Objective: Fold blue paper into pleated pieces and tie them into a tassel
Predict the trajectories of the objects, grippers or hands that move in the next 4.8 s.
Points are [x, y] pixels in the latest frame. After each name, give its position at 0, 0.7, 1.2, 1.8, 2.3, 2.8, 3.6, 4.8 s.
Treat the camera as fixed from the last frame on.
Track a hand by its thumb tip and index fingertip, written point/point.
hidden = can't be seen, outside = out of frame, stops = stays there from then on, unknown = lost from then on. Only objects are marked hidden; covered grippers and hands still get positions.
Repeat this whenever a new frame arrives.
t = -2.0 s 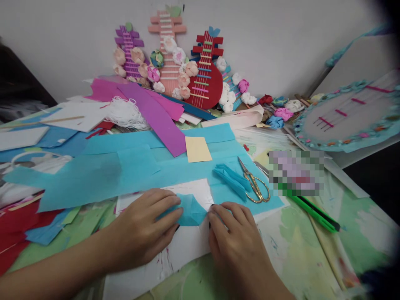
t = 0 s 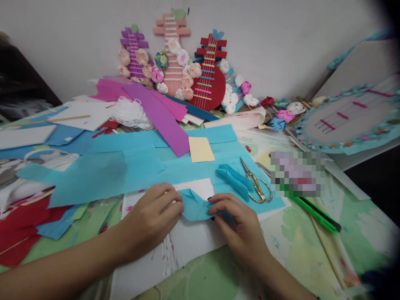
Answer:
left hand: [179, 208]/[182, 214] [181, 211]/[189, 211] [180, 212]/[188, 212] [182, 210]/[185, 217] [181, 211]/[183, 218] [182, 208]/[180, 216] [180, 208]/[181, 214] [185, 219]/[191, 220]
right hand: [220, 214]/[212, 217] [205, 223]/[202, 218] [211, 216]/[206, 221] [216, 210]/[210, 215] [217, 209]/[209, 216] [215, 212]/[214, 217] [214, 211]/[213, 216] [208, 220]/[203, 225]

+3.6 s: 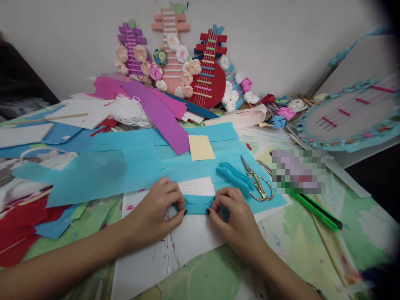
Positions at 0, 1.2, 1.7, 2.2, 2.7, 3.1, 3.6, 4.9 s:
folded blue paper strip: [198, 205] [198, 204] [198, 204] [198, 205] [195, 205] [195, 202] [196, 206] [197, 215]
left hand: [181, 206]/[181, 213] [185, 217]/[191, 219] [184, 223]/[194, 217] [182, 227]/[185, 224] [180, 225]/[180, 223] [184, 207]/[189, 196] [184, 204]/[185, 200] [192, 206]/[197, 203]
right hand: [215, 209]/[214, 215] [209, 219]/[204, 224] [208, 225]/[201, 214] [214, 223]/[205, 215] [218, 223]/[212, 223] [218, 209]/[208, 201] [202, 214]/[201, 187] [203, 223]/[200, 208]

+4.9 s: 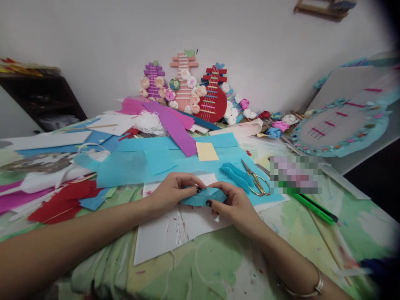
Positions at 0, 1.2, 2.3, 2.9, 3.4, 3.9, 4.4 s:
folded blue paper strip: [204, 197] [206, 193] [206, 192] [206, 194] [207, 191] [209, 187] [209, 184]
left hand: [200, 190]/[204, 189] [201, 193]/[204, 188] [204, 192]/[195, 194] [202, 199]/[202, 199] [205, 196]/[202, 196] [203, 188]/[198, 186] [196, 184]/[199, 182]
right hand: [209, 203]/[206, 193] [215, 196]/[210, 190] [215, 192]/[215, 192] [212, 194]/[214, 188] [216, 187]/[216, 187] [224, 181]/[223, 185] [224, 180]/[225, 184]

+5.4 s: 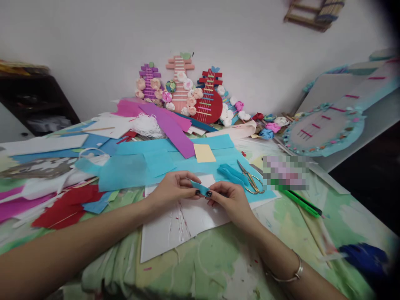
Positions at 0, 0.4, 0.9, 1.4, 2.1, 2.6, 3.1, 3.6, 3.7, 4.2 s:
folded blue paper strip: [202, 189] [201, 181] [199, 197] [195, 202] [200, 192] [202, 185] [202, 183] [207, 177] [223, 172] [233, 174]
left hand: [202, 191]/[199, 184] [205, 188]/[201, 193] [198, 189]/[194, 194] [199, 192]/[195, 198] [201, 194]/[196, 194] [193, 188]/[192, 197] [190, 186]/[188, 189] [187, 179]/[188, 179] [186, 176]/[187, 176] [181, 175]/[184, 175]
right hand: [205, 192]/[207, 194] [204, 185]/[206, 188] [193, 183]/[194, 178] [198, 190]/[198, 180] [202, 188]/[204, 186] [207, 182]/[211, 181] [217, 183]/[216, 180] [226, 177]/[223, 175] [234, 172]/[231, 170] [242, 173]/[240, 171]

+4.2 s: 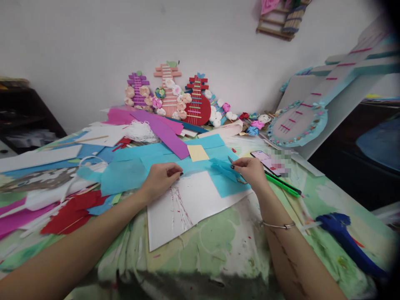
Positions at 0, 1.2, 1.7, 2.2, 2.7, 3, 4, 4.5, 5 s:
folded blue paper strip: [225, 168] [215, 170] hidden hidden hidden hidden hidden hidden hidden
small blue paper square: [157, 160] [164, 167] [183, 171] [186, 193] [187, 202] [187, 203] [189, 203] [188, 198] [204, 165]
left hand: [178, 173]/[181, 173] [157, 171]/[162, 169] [180, 176]/[181, 178] [190, 188]/[192, 185] [188, 187]/[195, 182] [184, 185]/[190, 184] [179, 176]/[182, 179] [169, 163]/[169, 164] [174, 169]/[180, 168]
right hand: [233, 167]/[231, 165] [222, 171]/[228, 174] [207, 181]/[199, 162] [208, 193]/[197, 195] [213, 203]/[204, 209] [214, 204]/[207, 210] [215, 205]/[207, 210] [207, 196]/[204, 199] [221, 164]/[220, 168]

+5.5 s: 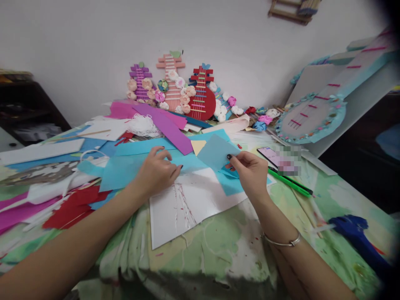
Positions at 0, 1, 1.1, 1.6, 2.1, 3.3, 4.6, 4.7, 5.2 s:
small blue paper square: [217, 153] [198, 186] [198, 186] [199, 187] [198, 188] [197, 190] [194, 191] [194, 191] [200, 187]
left hand: [182, 168]/[172, 178] [187, 192]/[193, 197] [188, 195]/[193, 202] [193, 191]/[196, 196] [195, 189]/[197, 193] [193, 189]/[195, 193] [196, 200]/[198, 188] [195, 202]/[197, 191] [194, 213]/[198, 205]
right hand: [230, 157]/[231, 164] [214, 196]/[209, 200] [213, 196]/[207, 200] [208, 190]/[201, 195] [205, 192]/[201, 191] [203, 192]/[199, 191] [203, 191]/[195, 196] [203, 191]/[195, 196] [207, 190]/[199, 189]

